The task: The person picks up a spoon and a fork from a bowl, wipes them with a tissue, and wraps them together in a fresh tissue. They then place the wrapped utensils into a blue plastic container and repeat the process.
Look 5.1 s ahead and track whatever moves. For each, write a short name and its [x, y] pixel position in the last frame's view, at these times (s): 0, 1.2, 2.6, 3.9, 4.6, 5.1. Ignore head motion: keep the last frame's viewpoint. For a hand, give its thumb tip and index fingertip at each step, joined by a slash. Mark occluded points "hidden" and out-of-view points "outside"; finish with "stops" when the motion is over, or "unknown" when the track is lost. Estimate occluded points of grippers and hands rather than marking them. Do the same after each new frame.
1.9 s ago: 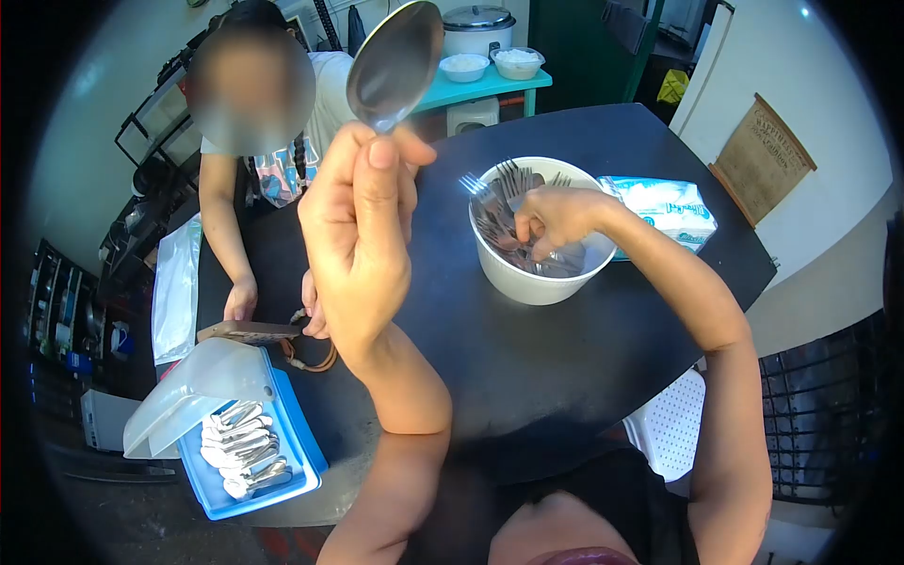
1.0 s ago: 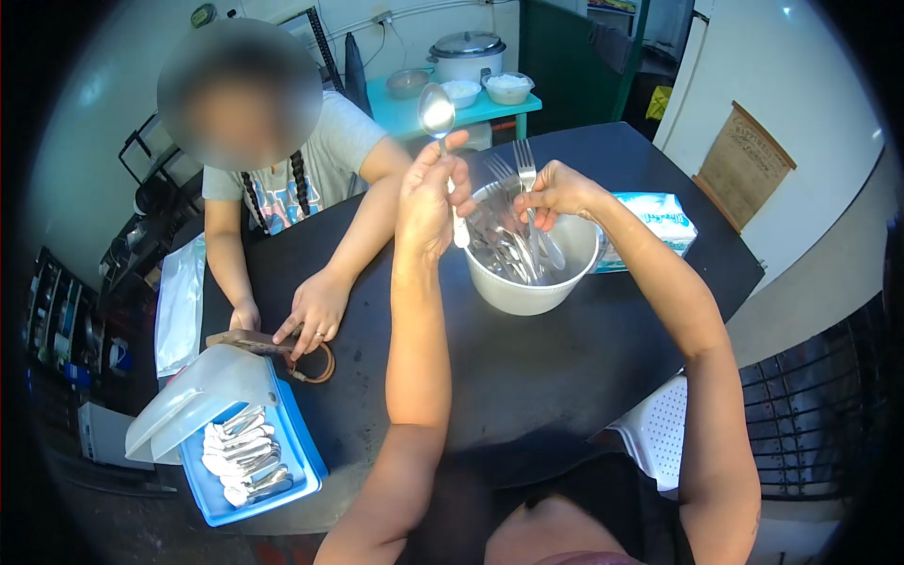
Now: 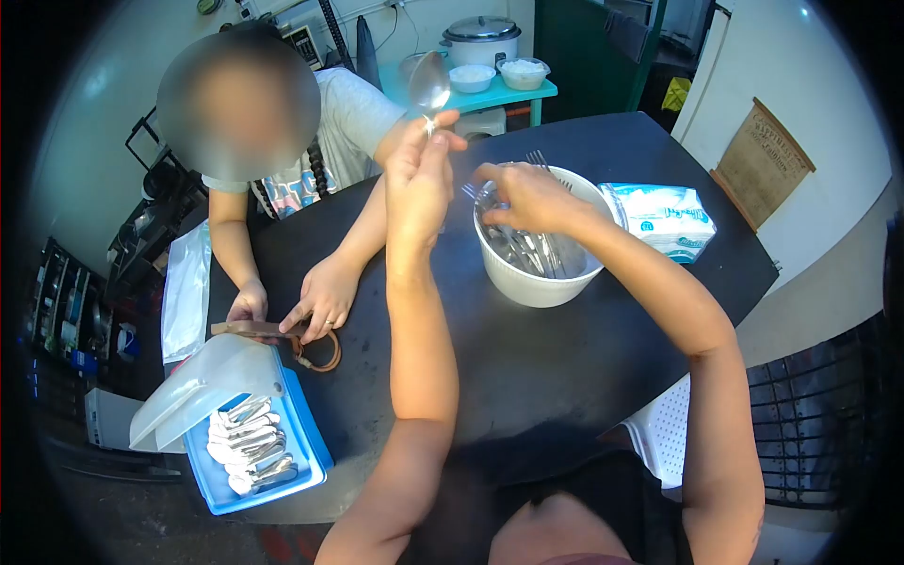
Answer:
metal spoon: [428, 124] [415, 220] [472, 161] [494, 212] [531, 275] [495, 292]
metal fork: hidden [541, 203] [560, 153] [540, 325] [675, 238] [603, 248]
white bowl of cutlery: [542, 237] [542, 237] [542, 237] [559, 281] [562, 304] [562, 304]
left hand: [444, 132]/[454, 115] [481, 200]/[473, 193] [470, 123]/[498, 130] [500, 174]/[498, 128] [523, 240]/[538, 220] [479, 243]/[492, 227]
right hand: [489, 213]/[486, 180] [537, 211]/[541, 204] [550, 122]/[555, 130] [551, 337]/[562, 325] [664, 251]/[658, 224] [602, 230]/[589, 215]

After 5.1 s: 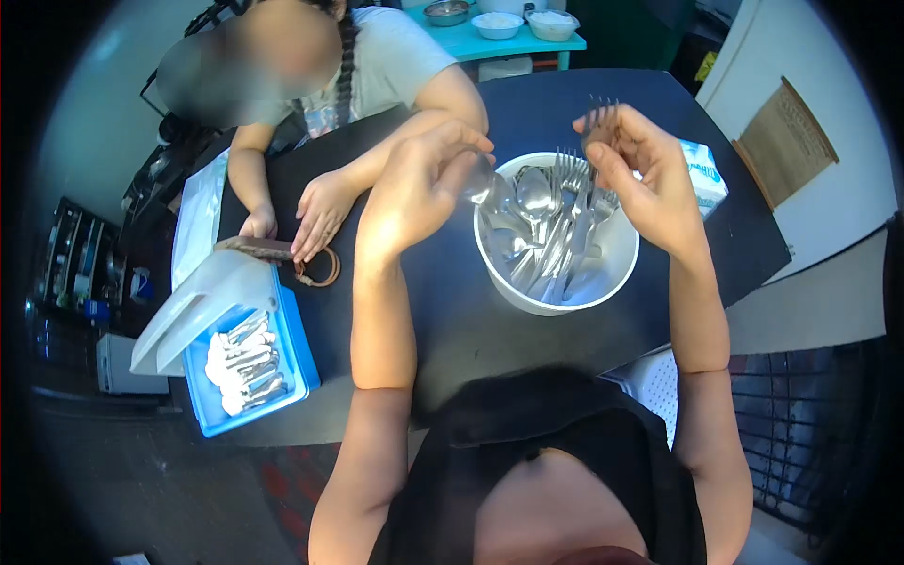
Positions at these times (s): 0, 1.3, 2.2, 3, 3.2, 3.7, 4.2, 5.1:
metal spoon: [483, 205] [491, 232] hidden hidden hidden hidden hidden hidden
metal spoon: [537, 219] [513, 138] [456, 101] [475, 125] [479, 120] [482, 103] [523, 116] [558, 139]
metal fork: hidden hidden hidden hidden hidden [569, 217] [567, 145] [582, 142]
left hand: [470, 155]/[484, 141] [461, 159]/[460, 159] [476, 96]/[489, 117] [482, 123]/[476, 131] [485, 120]/[481, 126] [490, 104]/[513, 107] [527, 89]/[554, 92] [554, 108]/[568, 109]
right hand: [592, 147]/[581, 133] [527, 72]/[527, 71] [547, 141]/[532, 125] [550, 187]/[545, 154] [554, 185]/[546, 162] [569, 157]/[574, 148] [580, 61]/[572, 49] [610, 64]/[599, 47]

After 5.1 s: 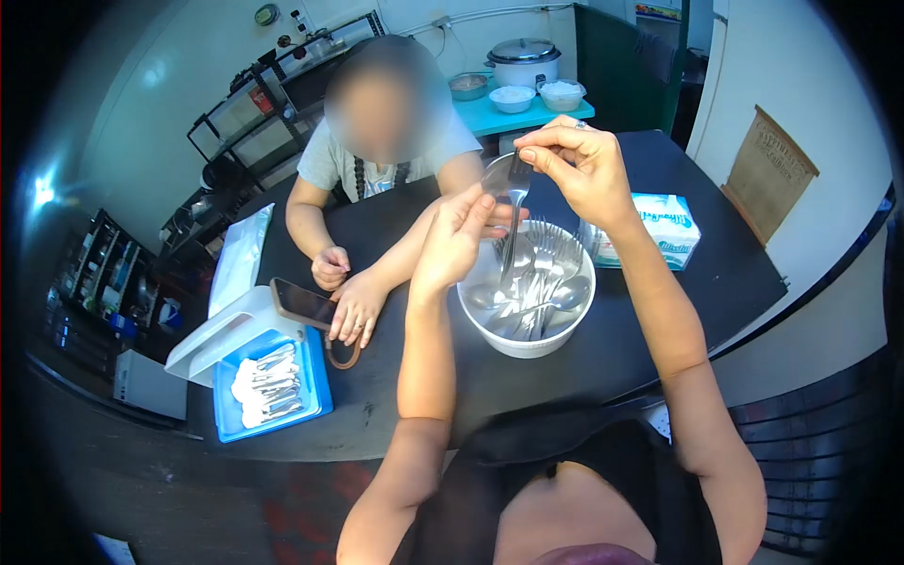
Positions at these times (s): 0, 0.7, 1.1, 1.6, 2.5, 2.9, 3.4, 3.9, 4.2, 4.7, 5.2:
metal spoon: [500, 209] [551, 226] [616, 244] [689, 179] [664, 146] [730, 122] [622, 267] [596, 330] [580, 327] [575, 320] [565, 299]
metal fork: [516, 209] [557, 233] [616, 247] [689, 181] [664, 150] [731, 126] [622, 269] [596, 330] [580, 328] [575, 321] [565, 299]
white bowl of cutlery: [525, 288] [525, 288] [525, 288] [535, 277] [532, 187] stops
white tissue: hidden hidden hidden [661, 212] [656, 172] [666, 190] [559, 318] [564, 340] [559, 339] [561, 336] [549, 330]
left hand: [494, 186]/[514, 184] [552, 219]/[573, 234] [621, 242]/[627, 222] [594, 317]/[584, 299] [661, 176]/[651, 153] [643, 168]/[638, 157] [546, 289]/[535, 288] [552, 308]/[541, 297] [537, 323]/[525, 285] [531, 319]/[536, 308] [526, 317]/[523, 311]
right hand: [525, 147]/[518, 136] [570, 192]/[574, 159] [601, 267]/[590, 245] [688, 188]/[680, 180] [666, 147]/[665, 137] [715, 119]/[720, 124] [624, 263]/[623, 219] [595, 313]/[572, 298] [580, 309]/[560, 291] [573, 297]/[540, 287] [562, 287]/[540, 271]

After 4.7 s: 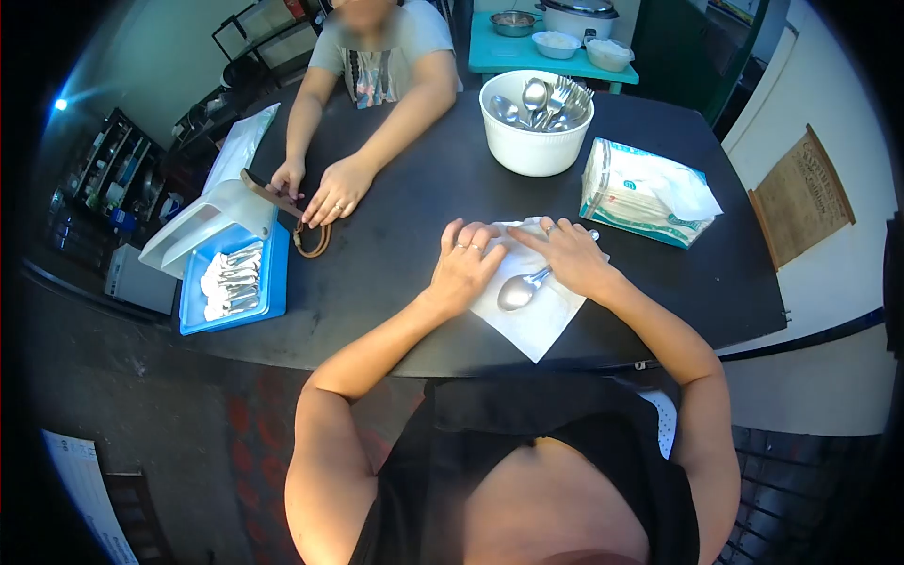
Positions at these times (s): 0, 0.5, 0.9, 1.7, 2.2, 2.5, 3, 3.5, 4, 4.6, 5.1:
metal spoon: [547, 273] [542, 248] [557, 322] [554, 218] [582, 228] [580, 244] [578, 244] [589, 239] [542, 278] [536, 277] [526, 286]
metal fork: [547, 274] [542, 248] [557, 322] [554, 218] [582, 230] [580, 244] [578, 244] [589, 239] [542, 278] [536, 277] [526, 286]
white tissue: [531, 287] [521, 277] [522, 273] [529, 239] [523, 243] [521, 252] [516, 252] [530, 253] stops
left hand: [496, 259]/[503, 248] [494, 255]/[492, 248] [524, 256]/[535, 227] [510, 235]/[505, 248] [493, 238]/[475, 250] [488, 248]/[470, 257] [477, 253]/[465, 255] [491, 264]/[526, 251] [513, 235]/[515, 226] [496, 229]/[503, 227] [500, 229]/[504, 207]
right hand: [551, 247]/[516, 227] [542, 234]/[522, 210] [555, 304]/[534, 280] [541, 226]/[545, 231] [574, 247]/[591, 255] [573, 248]/[583, 254] [573, 247]/[585, 246] [591, 249]/[594, 234] [547, 275]/[528, 278] [548, 302]/[543, 270] [537, 322]/[535, 281]

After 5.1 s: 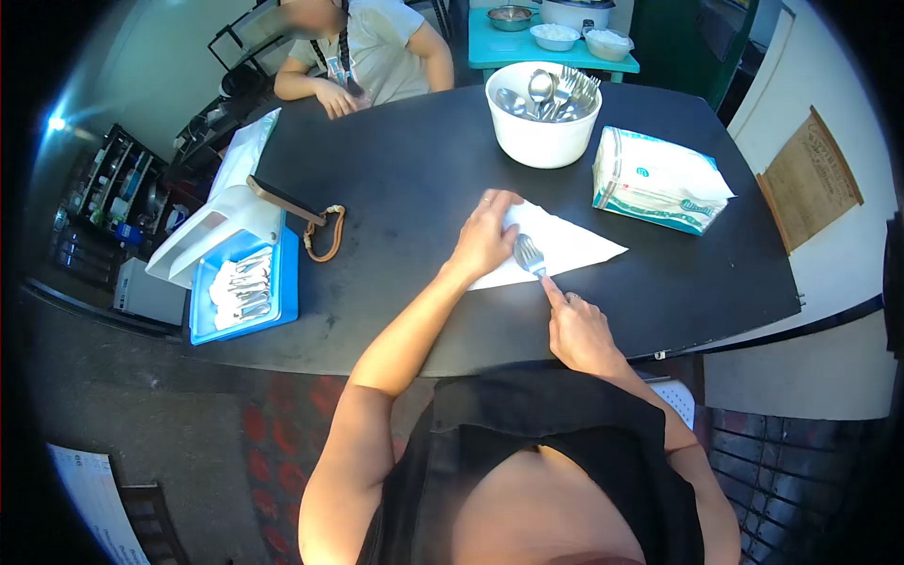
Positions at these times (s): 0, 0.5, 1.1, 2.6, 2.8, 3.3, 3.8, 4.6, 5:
metal spoon: [544, 280] [553, 280] [550, 280] [635, 391] [649, 402] [630, 393] [636, 357] [640, 373] [647, 356]
metal fork: [544, 280] [553, 280] [550, 280] [635, 391] [649, 402] [630, 393] [636, 357] [640, 373] [647, 356]
white tissue: [540, 247] [546, 252] [550, 250] [655, 361] [671, 374] [645, 371] [648, 336] [639, 319] [650, 316]
left hand: [514, 222]/[517, 200] [530, 224]/[524, 218] [537, 247]/[541, 224] [655, 352]/[653, 351] [665, 375]/[669, 369] [647, 365]/[651, 360] [646, 337]/[653, 330] [655, 323]/[660, 323] [667, 301]/[654, 305]
right hand: [557, 315]/[552, 273] [562, 315]/[562, 276] [557, 312]/[555, 274] [611, 429]/[639, 404] [627, 437]/[656, 413] [697, 397]/[730, 361] [670, 340]/[692, 317] [659, 347]/[668, 331] [695, 376]/[701, 354]

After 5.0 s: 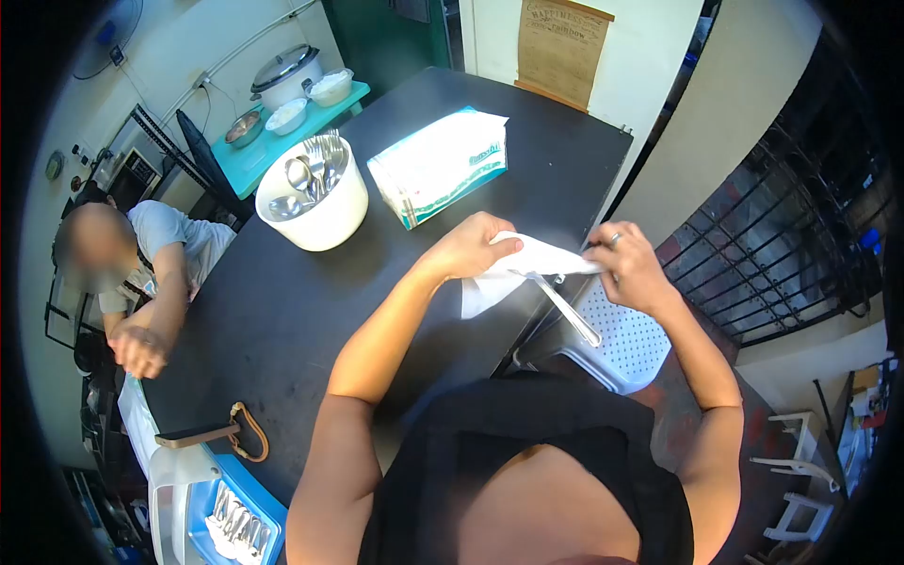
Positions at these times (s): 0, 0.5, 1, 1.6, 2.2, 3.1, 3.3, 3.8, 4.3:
metal spoon: [548, 291] [552, 296] [569, 279] [591, 234] [597, 222] [561, 234] [560, 245] [559, 249] [544, 238]
metal fork: [548, 291] [552, 296] [569, 279] [591, 234] [597, 222] [561, 234] [560, 245] [559, 249] [544, 238]
white tissue: [520, 264] [524, 272] [521, 276] [549, 248] [573, 233] [539, 222] [540, 230] stops
left hand: [521, 241]/[516, 253] [526, 247]/[521, 246] [531, 251]/[538, 245] [543, 231]/[544, 220] [545, 233]/[553, 228] [516, 227]/[521, 230] [517, 230]/[522, 232] stops
right hand: [596, 265]/[584, 247] [548, 262]/[553, 261] [565, 256]/[559, 246] [537, 273]/[524, 249] [548, 240]/[546, 239] [537, 267]/[538, 229] [534, 258]/[529, 225] [535, 242]/[535, 236] [535, 236]/[534, 233]

